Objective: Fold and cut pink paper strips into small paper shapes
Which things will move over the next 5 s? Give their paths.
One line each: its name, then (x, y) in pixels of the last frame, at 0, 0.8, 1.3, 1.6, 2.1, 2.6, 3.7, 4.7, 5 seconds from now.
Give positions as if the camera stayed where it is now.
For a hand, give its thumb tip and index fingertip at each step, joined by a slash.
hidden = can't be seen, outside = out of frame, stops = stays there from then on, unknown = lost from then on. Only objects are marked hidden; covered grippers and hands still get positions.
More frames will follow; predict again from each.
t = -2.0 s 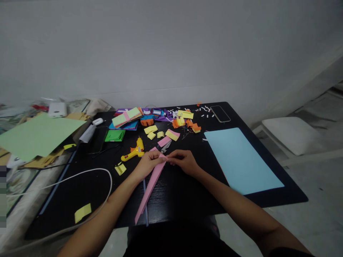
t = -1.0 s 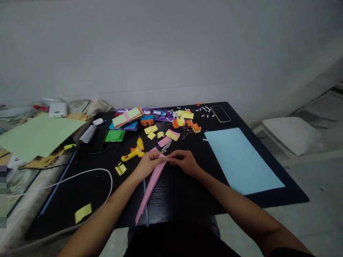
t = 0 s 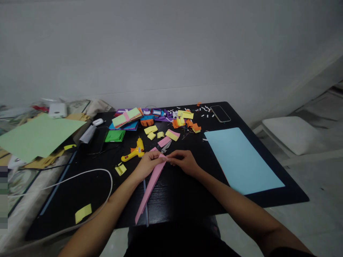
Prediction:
long folded pink paper strip: (151, 186) (151, 186) (151, 186) (151, 185) (150, 186) (150, 185) (151, 183) (155, 180) (156, 182)

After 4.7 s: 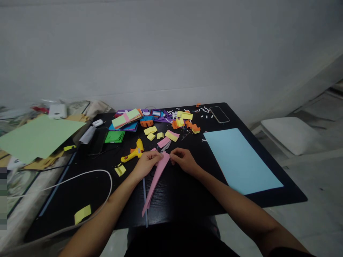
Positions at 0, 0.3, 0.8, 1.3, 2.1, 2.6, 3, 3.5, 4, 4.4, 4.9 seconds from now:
long folded pink paper strip: (154, 181) (156, 182) (168, 149) (163, 154) (175, 175) (180, 175) (181, 177) (182, 176) stops
left hand: (165, 155)/(162, 162) (167, 157)/(164, 164) (160, 153)/(157, 156) (152, 146)/(149, 152) (166, 162)/(163, 163) (168, 160)/(163, 163) (169, 161)/(165, 164) (168, 161)/(168, 154) stops
right hand: (169, 155)/(171, 158) (167, 156)/(168, 159) (183, 138)/(182, 142) (171, 170)/(165, 171) (166, 161)/(165, 165) (168, 157)/(168, 160) stops

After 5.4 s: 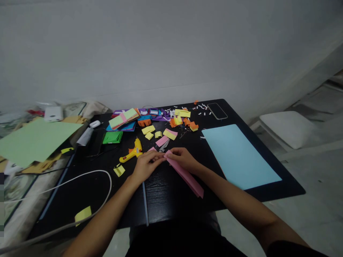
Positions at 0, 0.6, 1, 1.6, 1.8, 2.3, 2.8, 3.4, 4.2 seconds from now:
long folded pink paper strip: (184, 173) (184, 173) (184, 173) (182, 173) (182, 173) (180, 173) (173, 160) (174, 168) (180, 168)
left hand: (165, 159)/(166, 155) (165, 159)/(165, 156) (161, 155)/(163, 154) (162, 155)/(159, 162) (162, 155)/(159, 161) (162, 155)/(161, 160) (157, 150)/(156, 153) (169, 165)/(171, 165) (173, 174)/(177, 171)
right hand: (166, 155)/(165, 158) (166, 155)/(164, 158) (166, 154)/(166, 158) (166, 154)/(166, 158) (166, 153)/(167, 158) (165, 158)/(166, 164) (169, 161)/(171, 165) (179, 165)/(176, 163) (189, 172)/(184, 174)

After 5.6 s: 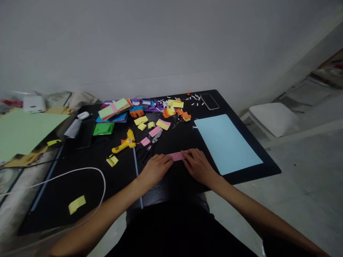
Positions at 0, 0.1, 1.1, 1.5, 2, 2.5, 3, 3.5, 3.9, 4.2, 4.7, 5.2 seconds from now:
left hand: (169, 164)/(174, 161) (169, 164)/(174, 162) (165, 165)/(172, 160) (155, 167)/(163, 163) (156, 168)/(163, 164) (155, 168)/(163, 163) (157, 171)/(164, 165) (154, 174)/(162, 165) stops
right hand: (185, 159)/(182, 152) (190, 158)/(188, 150) (177, 166)/(171, 157) (175, 168)/(170, 157) (175, 165)/(172, 154) (192, 158)/(190, 148) (194, 156)/(193, 147) (196, 153)/(195, 147) (163, 156)/(166, 158) (161, 156)/(164, 158) (171, 150)/(175, 152) (191, 137)/(194, 140)

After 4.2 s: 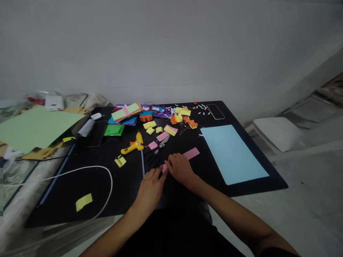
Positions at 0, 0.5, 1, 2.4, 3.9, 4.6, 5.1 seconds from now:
long folded pink paper strip: (180, 160) (179, 161) (180, 160) (180, 160) (184, 172) stops
left hand: (157, 180)/(168, 169) (158, 180)/(168, 169) (159, 179)/(168, 169) (160, 179)/(169, 169) (178, 166)/(175, 166) (159, 161)/(157, 163) (166, 145)/(164, 148)
right hand: (167, 161)/(170, 163) (177, 156)/(180, 158) (197, 144)/(199, 148) (191, 150)/(192, 152) (189, 165)/(186, 170) (187, 167)/(186, 170) (186, 173)/(185, 173)

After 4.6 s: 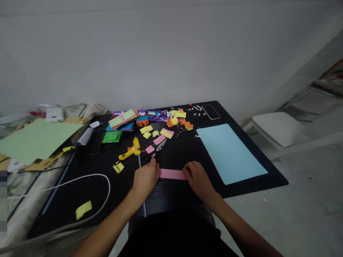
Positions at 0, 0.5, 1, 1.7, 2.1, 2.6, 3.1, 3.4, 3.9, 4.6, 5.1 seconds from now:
long folded pink paper strip: (180, 175) (180, 176) (166, 160) (168, 170) (165, 172) (163, 172) (156, 173) (155, 176) (151, 175) (152, 173) (155, 177)
left hand: (157, 165)/(155, 167) (162, 149)/(161, 152) (156, 146)/(156, 142) (161, 148)/(161, 144) (161, 149)/(158, 147) (162, 151)/(162, 152) (165, 153)/(162, 155) (166, 153)/(159, 154) (167, 154)/(161, 153) (168, 156)/(165, 152) (168, 154)/(167, 159)
right hand: (185, 169)/(184, 172) (184, 175)/(183, 175) (166, 159)/(164, 150) (165, 152)/(164, 154) (164, 155)/(168, 148) (164, 156)/(169, 150) (164, 155)/(166, 149) (165, 154)/(166, 151) (167, 151)/(169, 151) (167, 150)/(169, 150) (166, 152)/(168, 152)

